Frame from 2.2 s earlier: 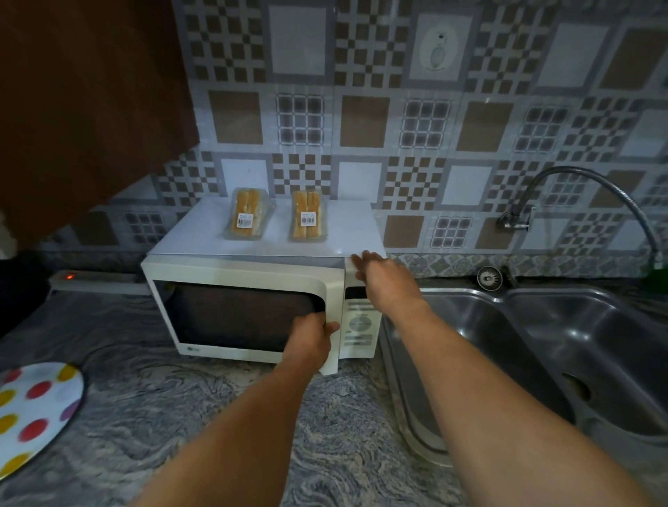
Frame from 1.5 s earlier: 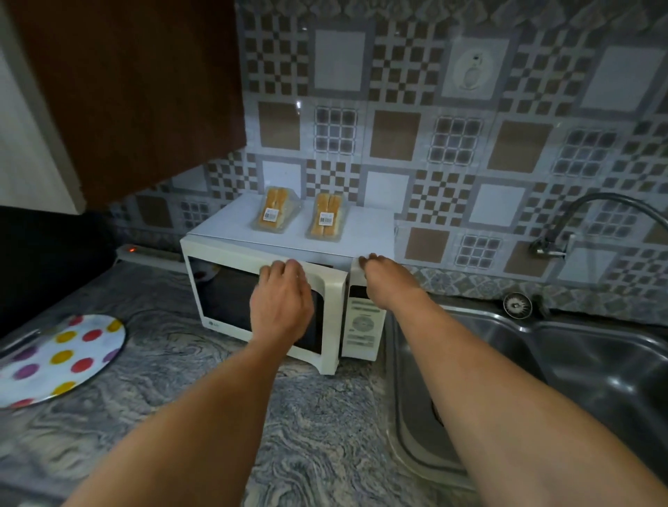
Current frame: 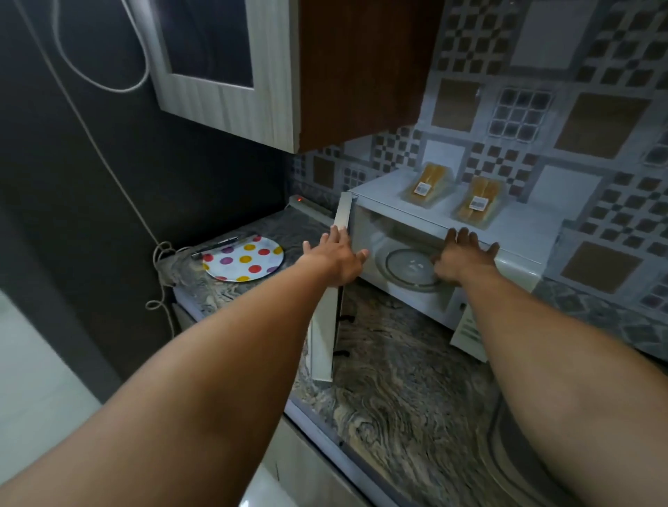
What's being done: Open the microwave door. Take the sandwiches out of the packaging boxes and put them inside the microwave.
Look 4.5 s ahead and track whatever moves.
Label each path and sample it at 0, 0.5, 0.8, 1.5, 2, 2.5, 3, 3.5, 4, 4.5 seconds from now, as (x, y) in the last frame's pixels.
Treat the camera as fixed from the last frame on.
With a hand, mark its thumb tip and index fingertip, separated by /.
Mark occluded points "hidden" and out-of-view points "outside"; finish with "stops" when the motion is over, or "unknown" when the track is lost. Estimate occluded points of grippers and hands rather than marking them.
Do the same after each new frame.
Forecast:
white microwave door with dark window: (330, 293) (310, 276) (306, 270) (308, 263) (317, 252) stops
clear plastic sandwich box: (428, 184) (428, 184) (428, 184) (428, 184) (428, 184) (431, 177) (432, 182) (418, 179) (380, 202) (345, 263)
clear plastic sandwich box: (479, 201) (479, 201) (479, 201) (479, 201) (479, 201) (480, 194) (483, 199) (473, 196) (446, 226) (416, 299)
triangular sandwich: (429, 182) (429, 182) (429, 182) (429, 182) (429, 182) (433, 175) (432, 178) (416, 173) (376, 196) (339, 258)
triangular sandwich: (479, 199) (479, 199) (479, 199) (479, 199) (479, 199) (479, 189) (483, 193) (472, 189) (440, 218) (407, 291)
left hand: (365, 249)/(342, 226) (327, 237)/(300, 210) (336, 226)/(316, 200) (352, 220)/(344, 191) (398, 201)/(395, 176) (442, 189)/(427, 155) (441, 201)/(417, 157) (427, 199)/(404, 167) (393, 227)/(367, 187) (355, 291)/(335, 249)
right hand: (435, 256)/(454, 228) (420, 244)/(442, 220) (417, 243)/(442, 217) (416, 244)/(447, 220) (445, 210)/(479, 192) (449, 195)/(503, 179) (453, 204)/(513, 185) (441, 203)/(492, 189) (402, 235)/(463, 225) (378, 306)/(431, 303)

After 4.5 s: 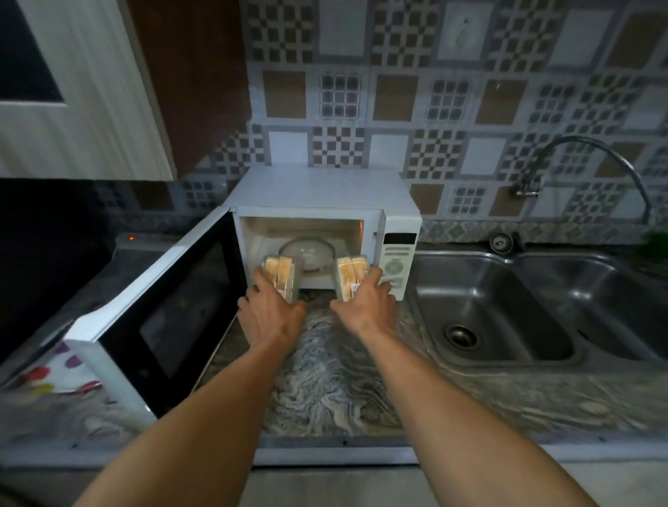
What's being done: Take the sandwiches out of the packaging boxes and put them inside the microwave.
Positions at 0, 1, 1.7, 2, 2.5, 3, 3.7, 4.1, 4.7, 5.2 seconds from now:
clear plastic sandwich box: (280, 279) (279, 327) (276, 331) stops
clear plastic sandwich box: (352, 278) (347, 329) (351, 330) (351, 332) (351, 336) (350, 334) (350, 327) (352, 318) (349, 307) (350, 310)
triangular sandwich: (279, 276) (279, 325) (276, 329) stops
triangular sandwich: (352, 275) (345, 328) (350, 329) (351, 330) (350, 335) (350, 335) (350, 335) (350, 335) (349, 322) (356, 323)
left hand: (303, 300)/(259, 271) (299, 346)/(260, 320) (303, 349)/(259, 322) (310, 339)/(295, 331) (349, 381)/(341, 374) (344, 374)/(341, 373) (342, 325)/(342, 311) (345, 297)/(344, 290) (340, 289)/(340, 288) (341, 293)/(341, 291)
right hand: (331, 302)/(371, 275) (327, 349)/(362, 324) (325, 350)/(364, 326) (339, 354)/(358, 327) (355, 366)/(353, 368) (354, 362)/(351, 359) (361, 323)/(355, 309) (356, 334)/(371, 314) (339, 337)/(352, 337) (346, 334)/(364, 336)

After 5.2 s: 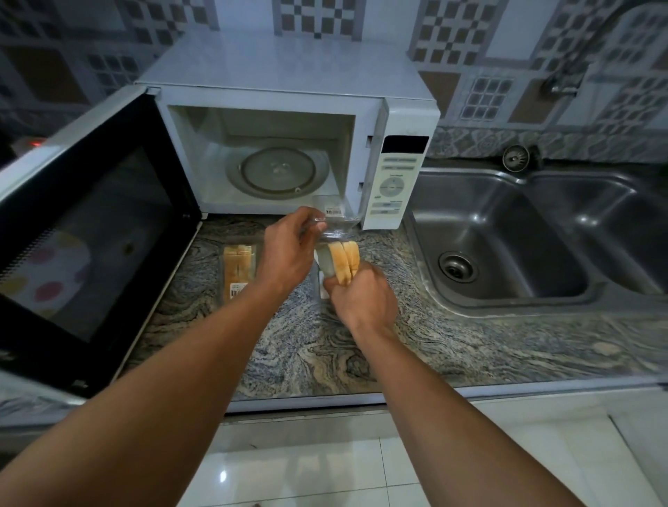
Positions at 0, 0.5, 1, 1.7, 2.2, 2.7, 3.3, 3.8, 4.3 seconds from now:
clear plastic sandwich box: (334, 243) (331, 260) (333, 267) stops
triangular sandwich: (341, 261) (384, 266) (382, 232) (321, 166) (302, 153) (303, 157) (299, 152) (299, 161) (299, 161)
left hand: (321, 221)/(321, 219) (323, 258)/(321, 248) (285, 281)/(296, 258) (300, 248)/(295, 231) (301, 241)/(297, 221) (302, 240)/(297, 219) (302, 241)/(297, 220) (302, 247)/(299, 231) (291, 305)/(295, 278)
right hand: (328, 274)/(351, 275) (372, 279)/(393, 283) (374, 245)/(394, 248) (316, 177)/(334, 184) (299, 161)/(313, 163) (306, 177)/(311, 175) (293, 171)/(303, 169) (307, 178)/(307, 177) (300, 233)/(298, 229)

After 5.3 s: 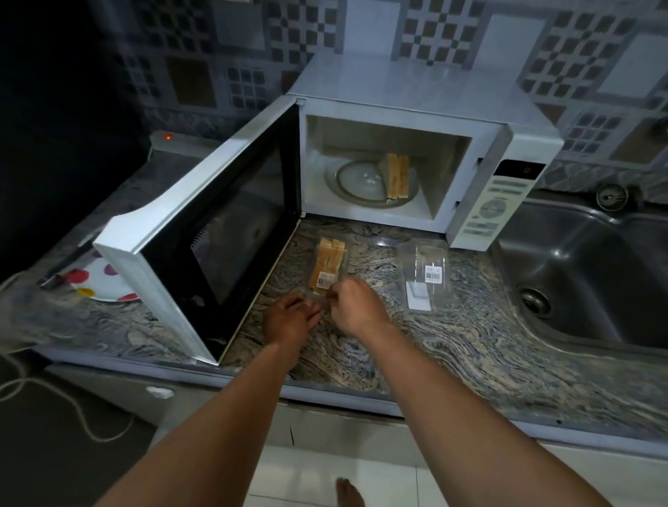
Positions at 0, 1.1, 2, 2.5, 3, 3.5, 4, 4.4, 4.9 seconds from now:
clear plastic sandwich box: (328, 267) (330, 264) (331, 254) (334, 243) (334, 241) (328, 257) (332, 252) (324, 261) (324, 261)
triangular sandwich: (328, 263) (328, 263) (328, 263) (331, 255) (338, 248) (367, 259) (393, 233) (408, 192) (388, 165)
left hand: (310, 304)/(307, 296) (317, 304)/(309, 294) (315, 226)/(319, 216) (318, 216)/(321, 213) (312, 218)/(318, 214) (305, 232)/(314, 226) (330, 263)/(336, 239) (382, 243)/(392, 244) (377, 244)/(376, 232)
right hand: (337, 302)/(334, 301) (336, 285)/(334, 287) (359, 247)/(364, 229) (327, 273)/(336, 270) (318, 257)/(342, 263) (347, 270)/(362, 284) (375, 247)/(394, 266) (392, 209)/(404, 221) (380, 178)/(390, 179)

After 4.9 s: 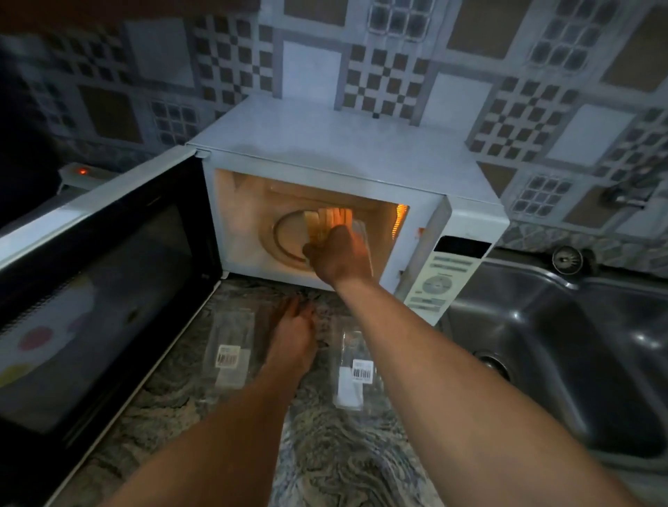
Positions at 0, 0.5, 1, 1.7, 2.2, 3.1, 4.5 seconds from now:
left hand: (308, 316)/(311, 298) (313, 313)/(309, 291) (313, 313)/(310, 290) (298, 397)/(307, 356) (184, 438)/(198, 438) (205, 392)/(207, 386) (304, 363)/(302, 367)
right hand: (305, 244)/(320, 244) (304, 229)/(309, 224) (311, 220)/(311, 218) (308, 300)/(313, 303) (233, 377)/(234, 361) (231, 396)/(238, 374) (360, 374)/(383, 347)

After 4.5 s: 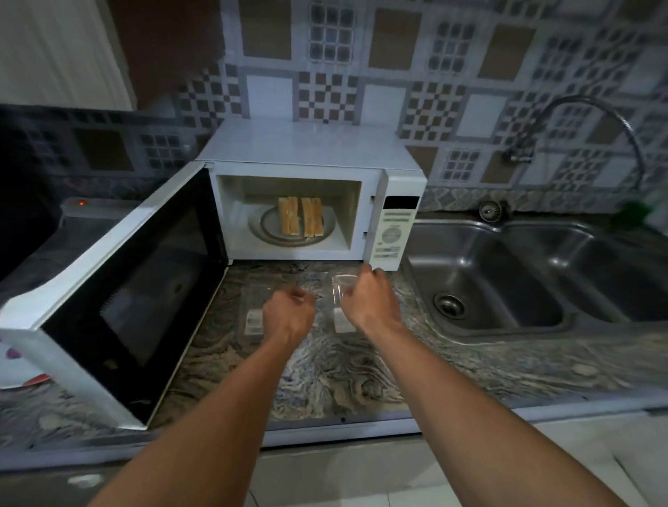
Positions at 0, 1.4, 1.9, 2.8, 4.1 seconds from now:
clear plastic sandwich box: (256, 310) (256, 310) (260, 307) (264, 302) (272, 124)
clear plastic sandwich box: (345, 301) (339, 307) (340, 304) (338, 297) (349, 121)
left hand: (310, 291)/(308, 297) (334, 334)/(329, 335) (286, 316)/(256, 308) (288, 321)/(251, 313) (297, 143)/(252, 134)
right hand: (348, 290)/(360, 273) (351, 326)/(356, 321) (321, 316)/(363, 285) (316, 322)/(360, 302) (325, 140)/(369, 132)

